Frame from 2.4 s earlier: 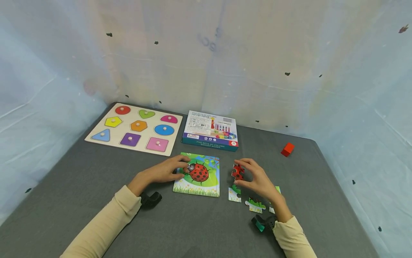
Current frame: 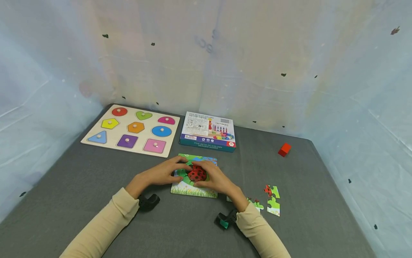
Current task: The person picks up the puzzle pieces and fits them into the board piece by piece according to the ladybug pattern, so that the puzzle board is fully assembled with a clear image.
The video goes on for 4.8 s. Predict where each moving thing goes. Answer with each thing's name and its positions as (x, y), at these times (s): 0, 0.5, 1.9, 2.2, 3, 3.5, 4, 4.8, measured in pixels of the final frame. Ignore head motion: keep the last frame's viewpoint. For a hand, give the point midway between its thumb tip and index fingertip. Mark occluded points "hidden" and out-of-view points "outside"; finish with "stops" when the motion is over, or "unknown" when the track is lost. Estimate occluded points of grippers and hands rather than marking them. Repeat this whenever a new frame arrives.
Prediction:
left hand: (184, 176) (185, 175) (185, 175) (185, 175) (184, 175) (184, 175) (185, 176) (189, 183)

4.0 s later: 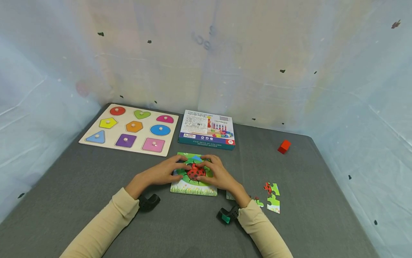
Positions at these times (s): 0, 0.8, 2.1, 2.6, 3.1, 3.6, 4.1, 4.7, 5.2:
red and green puzzle piece: (272, 188) (272, 188) (272, 188) (272, 188) (272, 188) (271, 186) (266, 182) (245, 171) (219, 170)
left hand: (184, 175) (189, 182) (188, 181) (188, 181) (188, 181) stops
right hand: (195, 173) (194, 172) (275, 171) (275, 179) (268, 188) (266, 187) (263, 184) (241, 173) (214, 172)

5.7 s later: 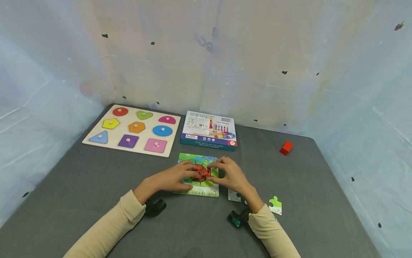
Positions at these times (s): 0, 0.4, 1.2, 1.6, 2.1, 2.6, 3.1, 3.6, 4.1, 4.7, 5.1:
left hand: (194, 184) (195, 183) (195, 183) (195, 182) (195, 182) (195, 182) (195, 182) (190, 181) (183, 180) stops
right hand: (205, 175) (204, 176) (203, 176) (203, 176) (203, 175) (207, 172) (207, 174) (207, 173) (207, 173) (224, 172) (234, 191)

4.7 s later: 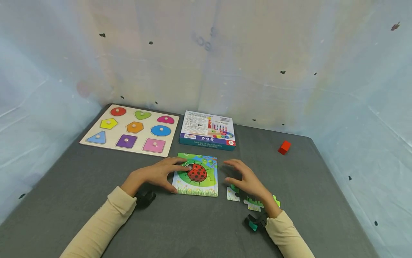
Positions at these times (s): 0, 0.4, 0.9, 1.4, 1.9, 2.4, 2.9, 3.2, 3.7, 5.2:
white and dark green corner puzzle piece: (233, 193) (233, 193) (233, 193) (230, 191) (212, 183) (193, 179) (187, 179) (185, 183) (182, 184) (180, 184)
right hand: (223, 172) (233, 190) (231, 194) (226, 191) (210, 183) (191, 179) (185, 181) (183, 185) (180, 185) (180, 184)

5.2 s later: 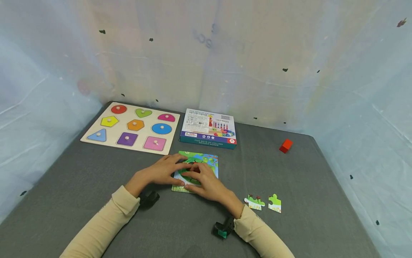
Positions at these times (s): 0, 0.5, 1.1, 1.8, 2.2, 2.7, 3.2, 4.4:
green and white puzzle piece with ladybug legs: (254, 202) (254, 202) (254, 202) (255, 202) (254, 200) (232, 190) (209, 182) (196, 183)
right hand: (180, 182) (184, 184) (233, 188) (250, 203) (248, 201) (227, 192) (204, 184) (190, 184)

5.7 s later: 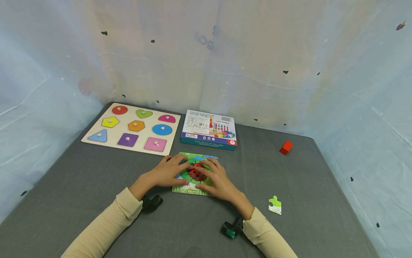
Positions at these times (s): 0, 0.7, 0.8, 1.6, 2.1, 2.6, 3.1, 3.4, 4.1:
lime and white corner puzzle piece: (276, 205) (276, 205) (276, 205) (276, 205) (276, 205) (276, 205) (276, 205) (275, 204) (256, 189)
right hand: (192, 178) (194, 176) (194, 176) (196, 176) (239, 181) (271, 198) (273, 204) (273, 204) (254, 189)

